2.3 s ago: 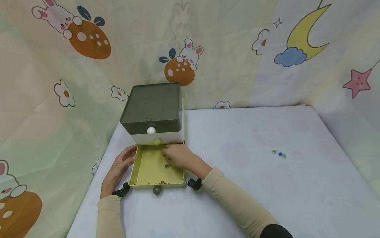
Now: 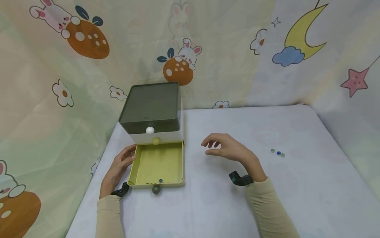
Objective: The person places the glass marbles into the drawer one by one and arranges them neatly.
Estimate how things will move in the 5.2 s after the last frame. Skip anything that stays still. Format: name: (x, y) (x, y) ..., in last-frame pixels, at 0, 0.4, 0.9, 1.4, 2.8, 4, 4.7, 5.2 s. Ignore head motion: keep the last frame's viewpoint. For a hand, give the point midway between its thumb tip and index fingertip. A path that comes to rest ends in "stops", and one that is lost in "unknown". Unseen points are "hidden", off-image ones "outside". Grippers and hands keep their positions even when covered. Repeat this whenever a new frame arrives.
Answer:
right hand: (206, 151) (218, 151) (231, 150) (247, 145) (280, 145) (279, 153) (278, 154) (280, 150)

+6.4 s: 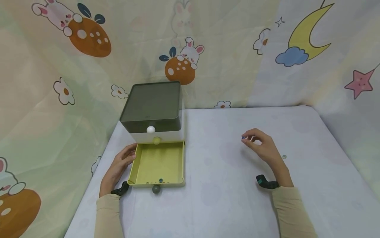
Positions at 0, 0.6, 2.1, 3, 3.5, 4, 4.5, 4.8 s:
dark blue glass marble: (243, 138) (208, 145) (165, 158) (164, 160) (164, 160) (164, 161) (165, 179) (165, 179)
right hand: (245, 139) (209, 147) (164, 161) (165, 162) (166, 163) stops

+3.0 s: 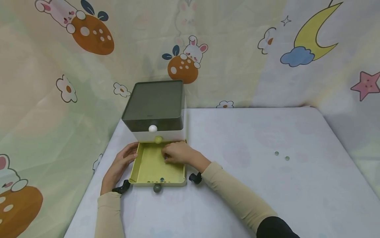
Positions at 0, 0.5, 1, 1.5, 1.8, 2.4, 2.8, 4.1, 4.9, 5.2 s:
dark blue glass marble: (165, 159) (166, 160) (165, 160) (166, 179) stops
right hand: (166, 162) (167, 163) (167, 163) (168, 162) (169, 163) (183, 157) (203, 152) (255, 145) (278, 153) (280, 157)

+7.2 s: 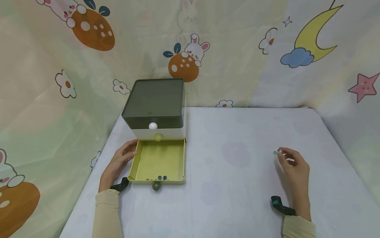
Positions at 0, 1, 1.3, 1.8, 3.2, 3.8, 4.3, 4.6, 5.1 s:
clear greenish glass marble: (279, 151) (222, 149) (209, 151) (189, 149) (161, 155) (163, 159) (163, 160) (163, 166) (161, 177)
right hand: (282, 152) (224, 152) (211, 155) (191, 153) (163, 158) (165, 161) (164, 161) (163, 160) (169, 157)

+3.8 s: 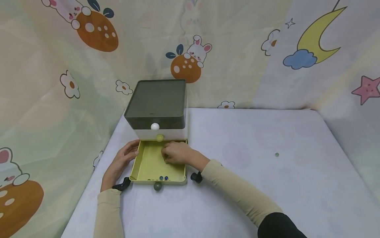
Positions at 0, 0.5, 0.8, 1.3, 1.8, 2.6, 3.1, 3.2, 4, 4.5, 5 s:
clear greenish glass marble: (164, 159) (165, 160) (165, 167) (163, 177) stops
right hand: (167, 162) (166, 162) (164, 160) (171, 157) (183, 158) (212, 153) (246, 145) (251, 144) (280, 150) (280, 153) (277, 154)

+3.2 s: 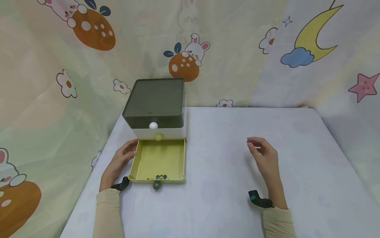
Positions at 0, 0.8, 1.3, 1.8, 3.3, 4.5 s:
clear greenish glass marble: (275, 152) (275, 152) (275, 151) (270, 151) (240, 147) (184, 145)
right hand: (250, 142) (278, 148) (278, 151) (275, 152) (243, 148) (184, 146)

